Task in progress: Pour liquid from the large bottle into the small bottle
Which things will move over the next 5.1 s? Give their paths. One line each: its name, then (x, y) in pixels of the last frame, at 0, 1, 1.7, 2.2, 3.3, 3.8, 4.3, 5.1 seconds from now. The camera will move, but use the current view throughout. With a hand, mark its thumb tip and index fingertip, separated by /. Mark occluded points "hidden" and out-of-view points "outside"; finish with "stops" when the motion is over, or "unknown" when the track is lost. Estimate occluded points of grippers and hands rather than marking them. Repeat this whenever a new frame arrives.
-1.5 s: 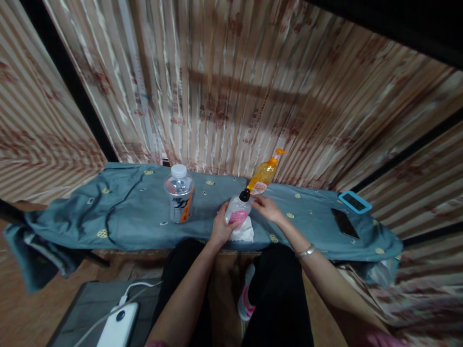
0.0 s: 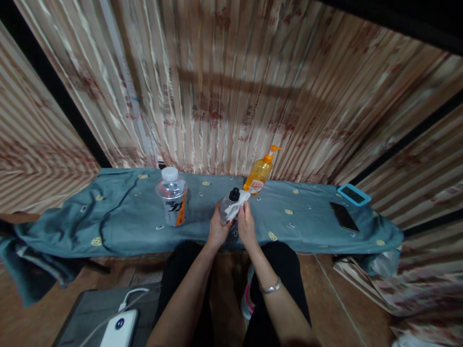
white tissue: hidden (229, 210) (242, 206) (244, 211) (246, 227) (243, 205) (238, 219) hidden
left hand: (233, 220)/(225, 201) (236, 218)/(230, 204) (237, 222)/(229, 206) (230, 213)/(222, 207) (240, 222)/(228, 204) (234, 221)/(227, 207) (228, 217)/(220, 206) (226, 211)/(209, 198)

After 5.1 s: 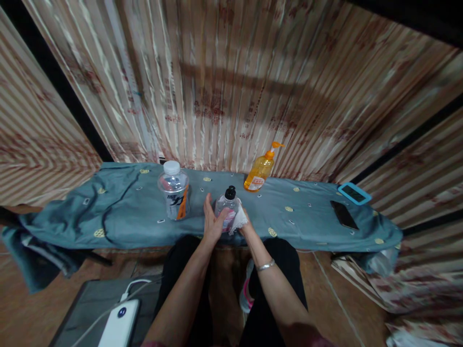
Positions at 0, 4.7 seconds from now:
small clear bottle with pink label and black cap: (228, 207) (251, 192)
left hand: (226, 206)/(210, 194) (260, 202)/(243, 185)

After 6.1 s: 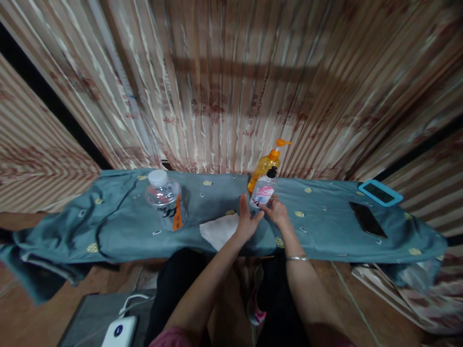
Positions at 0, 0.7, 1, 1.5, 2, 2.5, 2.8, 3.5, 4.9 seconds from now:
large clear bottle with white cap and grey-orange label: (166, 202) (166, 202) (183, 199) (208, 194) (203, 194) (211, 195) (214, 196) hidden (218, 196)
white tissue: (218, 230) (218, 234) (220, 234) (227, 200) (223, 206) (219, 211) (224, 199) (222, 219) (231, 195)
left hand: (262, 213)/(247, 193) (182, 211)/(137, 203) unknown
right hand: (260, 204)/(265, 199) (224, 223)/(227, 214) (223, 220)/(225, 217) (231, 192)/(227, 192) unknown

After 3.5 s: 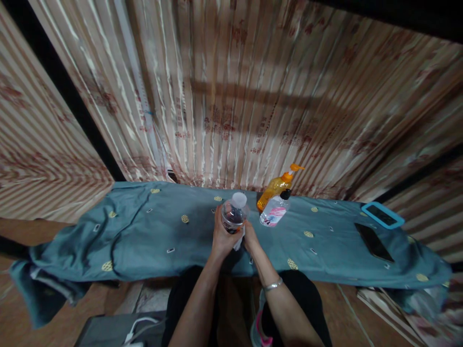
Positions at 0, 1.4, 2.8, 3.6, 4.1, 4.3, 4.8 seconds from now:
white tissue: (239, 239) (251, 215) (244, 213) (243, 207) (243, 207) (250, 212) (249, 217)
right hand: (237, 208)/(234, 208) (257, 198)/(251, 199) (241, 211)/(245, 197) (242, 208)/(246, 198) (240, 210)/(246, 198) (246, 211)/(248, 204) (249, 204)/(246, 201)

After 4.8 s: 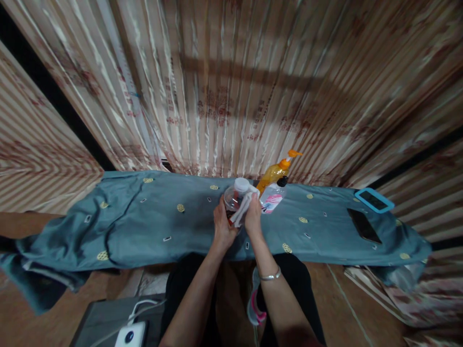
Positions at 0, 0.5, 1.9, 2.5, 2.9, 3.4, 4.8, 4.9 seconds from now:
large clear bottle with white cap and grey-orange label: (235, 200) (240, 203) (238, 206) (231, 207) (231, 208) (209, 211) (180, 197) (180, 199)
white tissue: (245, 204) (248, 221) (246, 225) (241, 203) (238, 235) (233, 233) (201, 221) (205, 227)
left hand: (241, 221)/(223, 196) (239, 224)/(224, 196) (243, 224)/(226, 198) (237, 225)/(218, 200) (238, 225)/(218, 201) (224, 223)/(203, 205) (194, 210)/(160, 201) (198, 218)/(164, 206)
right hand: (245, 191)/(242, 189) (246, 196)/(242, 194) (238, 205)/(237, 205) (238, 198)/(237, 195) (231, 209)/(230, 209) (219, 218)/(215, 218) (195, 239)/(195, 226) (201, 246)/(201, 232)

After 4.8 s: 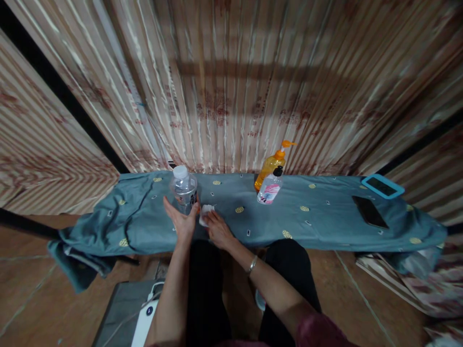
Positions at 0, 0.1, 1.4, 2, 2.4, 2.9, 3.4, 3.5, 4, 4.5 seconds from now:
white tissue: (206, 214) (210, 219) (212, 199) (206, 219) (231, 221) (243, 198) (226, 197) (223, 200) (209, 216) (220, 217)
left hand: (198, 203)/(167, 196) (201, 209)/(171, 200) (212, 251)/(214, 240) stops
right hand: (202, 230)/(201, 218) (207, 236)/(206, 224) (205, 212)/(206, 203) (204, 237)/(201, 225) (233, 240)/(228, 227) (236, 213)/(236, 203) (221, 211)/(221, 200) unknown

